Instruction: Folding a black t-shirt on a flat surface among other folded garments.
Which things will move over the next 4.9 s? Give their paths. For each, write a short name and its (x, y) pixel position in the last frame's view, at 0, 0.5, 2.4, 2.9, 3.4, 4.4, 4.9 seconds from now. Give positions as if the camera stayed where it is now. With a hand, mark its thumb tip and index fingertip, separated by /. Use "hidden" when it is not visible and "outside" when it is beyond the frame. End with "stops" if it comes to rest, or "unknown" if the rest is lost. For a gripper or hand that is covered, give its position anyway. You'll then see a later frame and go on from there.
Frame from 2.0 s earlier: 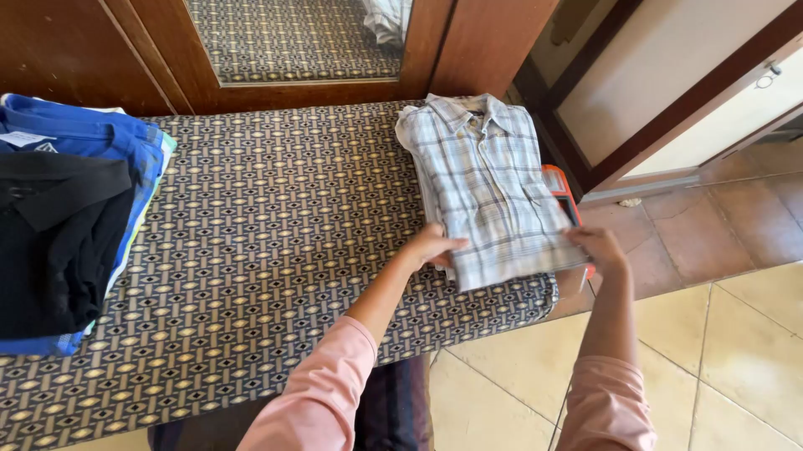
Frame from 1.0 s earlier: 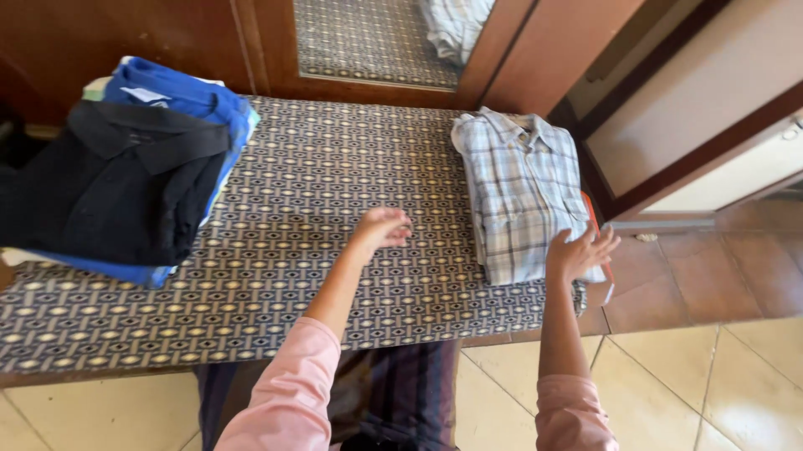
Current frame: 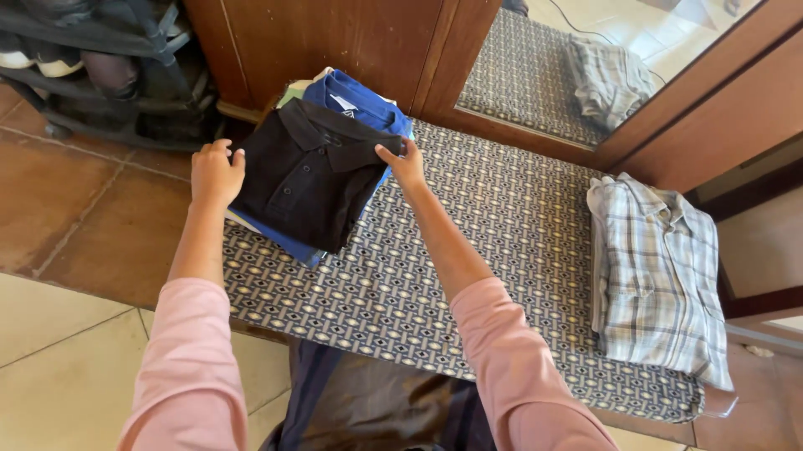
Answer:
black polo t-shirt: (305, 175) (319, 186) (525, 174) (652, 155) (638, 231) (418, 268) (416, 252)
left hand: (241, 154)/(233, 145) (295, 136)/(310, 97) (439, 87)/(431, 86) unknown
right hand: (382, 144)/(404, 133) (408, 150)/(403, 147) (755, 222)/(768, 210) outside outside (555, 236)/(554, 224) (558, 253)/(549, 248)

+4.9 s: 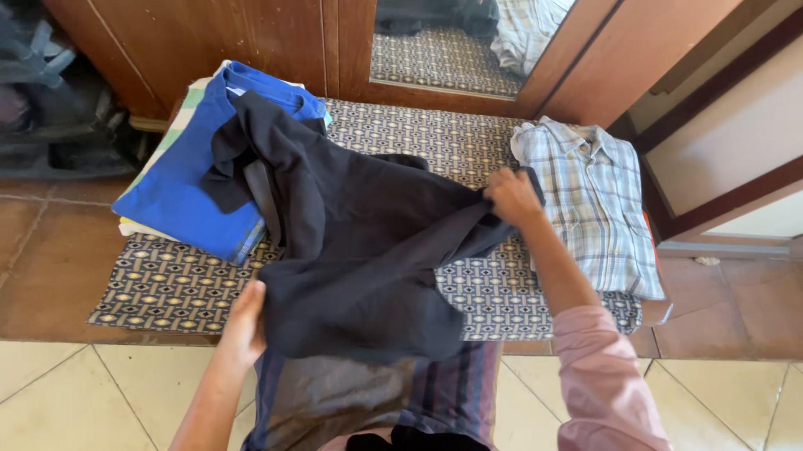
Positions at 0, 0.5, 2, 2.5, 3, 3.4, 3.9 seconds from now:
black polo t-shirt: (364, 232) (383, 234) (359, 230) (387, 52) (410, 233) (412, 246) (414, 238)
left hand: (261, 286)/(279, 275) (282, 271)/(278, 259) (130, 70)/(133, 83) unknown
right hand: (497, 204)/(489, 200) (595, 239)/(590, 226) (652, 271)/(659, 234) (802, 137)/(799, 123) (752, 301)/(739, 279) (636, 374)/(633, 358) (605, 379)/(602, 365)

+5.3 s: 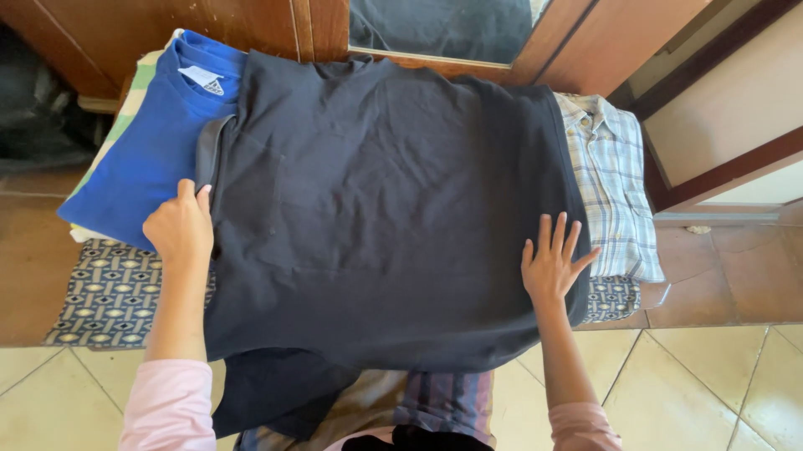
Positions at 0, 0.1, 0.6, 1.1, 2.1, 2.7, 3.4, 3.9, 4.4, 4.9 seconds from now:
black polo t-shirt: (391, 219) (394, 216) (402, 213) (407, 217) (405, 206) (398, 219) (402, 229) (404, 227) (404, 217) (405, 215)
left hand: (206, 188)/(187, 194) (226, 195)/(199, 183) (365, 193)/(360, 167) (336, 158)/(322, 129) (356, 98)/(342, 74) (345, 124)/(340, 108) (326, 193)/(318, 167) (359, 232)/(348, 206) (347, 245)/(335, 214) (311, 258)/(310, 239)
right hand: (524, 241)/(537, 217) (519, 244)/(539, 220) (377, 221)/(374, 193) (484, 154)/(501, 132) (449, 110)/(462, 88) (473, 146)/(487, 129) (495, 204)/(516, 187) (417, 254)/(425, 227) (465, 263)/(474, 236) (469, 268)/(487, 245)

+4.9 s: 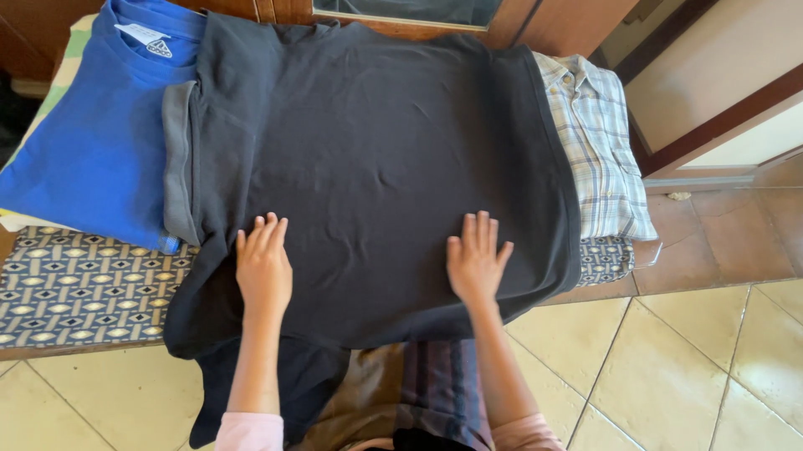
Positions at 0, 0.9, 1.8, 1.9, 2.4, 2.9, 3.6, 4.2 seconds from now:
left hand: (286, 239)/(283, 219) (219, 303)/(218, 276) (310, 160)/(298, 135) (301, 154)/(287, 130) (300, 156)/(294, 132) (312, 147)/(300, 121) (313, 142)/(295, 115) (314, 136)/(306, 107)
right hand: (452, 240)/(469, 215) (542, 265)/(540, 246) (392, 181)/(395, 152) (427, 168)/(437, 141) (426, 182)/(435, 157) (346, 165)/(348, 133) (464, 139)/(482, 121) (350, 186)/(342, 157)

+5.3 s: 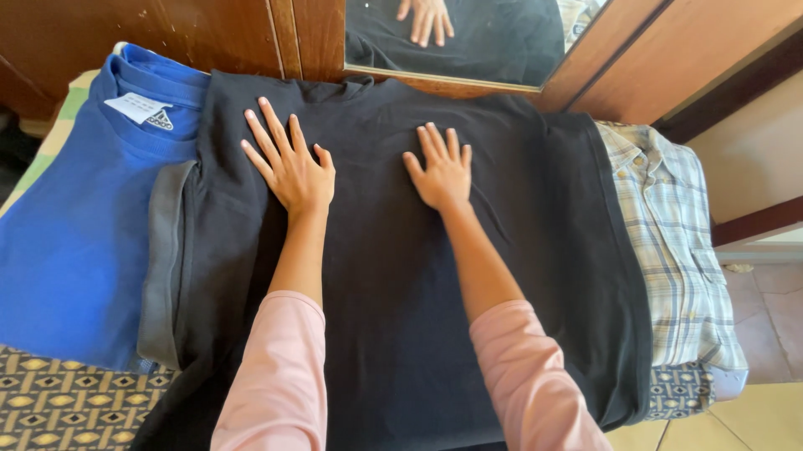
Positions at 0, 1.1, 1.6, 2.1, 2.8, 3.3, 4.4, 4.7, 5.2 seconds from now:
black polo t-shirt: (401, 263) (405, 288) (410, 301) (413, 297) (410, 313) (411, 307) (418, 308) (411, 305) (418, 300)
left hand: (316, 146)/(289, 116) (334, 202)/(327, 169) (324, 246)/(311, 211) (321, 275)/(312, 241) (363, 333)/(352, 293) (305, 348)/(291, 304) (360, 339)/(351, 299) (305, 362)/(288, 321) (399, 349)/(400, 310)
right hand: (406, 156)/(424, 126) (513, 223)/(538, 201) (528, 273)/(554, 248) (531, 299)/(557, 272) (406, 415)/(407, 369) (540, 377)/(551, 338) (454, 355)/(459, 315) (541, 354)/(555, 319) (440, 357)/(443, 319)

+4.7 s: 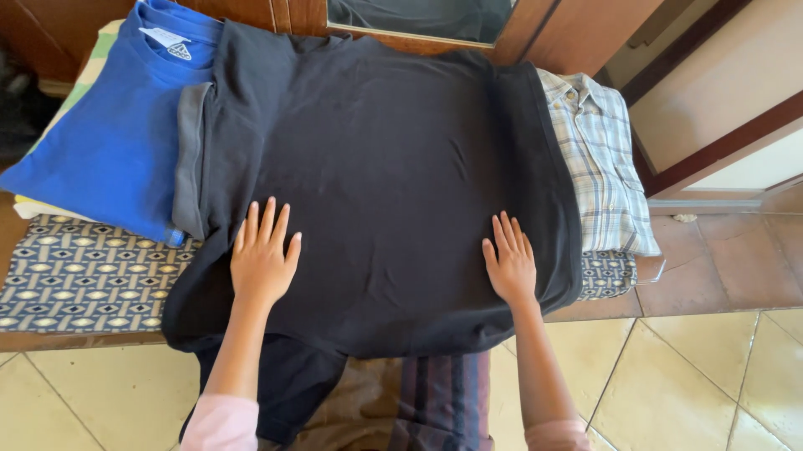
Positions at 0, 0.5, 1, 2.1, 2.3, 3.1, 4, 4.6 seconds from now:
black polo t-shirt: (383, 198) (388, 194) (384, 197) (374, 183) (379, 179) (377, 177) (382, 172) (385, 175)
left hand: (299, 237)/(286, 206) (374, 233)/(374, 203) (309, 170)/(293, 144) (338, 131)/(324, 105) (314, 121)/(300, 98) (316, 114)/(300, 90) (338, 126)/(331, 99) (365, 147)/(359, 119)
right hand: (486, 241)/(497, 216) (406, 239)/(408, 211) (472, 194)/(489, 171) (424, 131)/(434, 110) (461, 123)/(475, 108) (440, 120)/(457, 102) (434, 125)/(448, 103) (394, 151)/(392, 127)

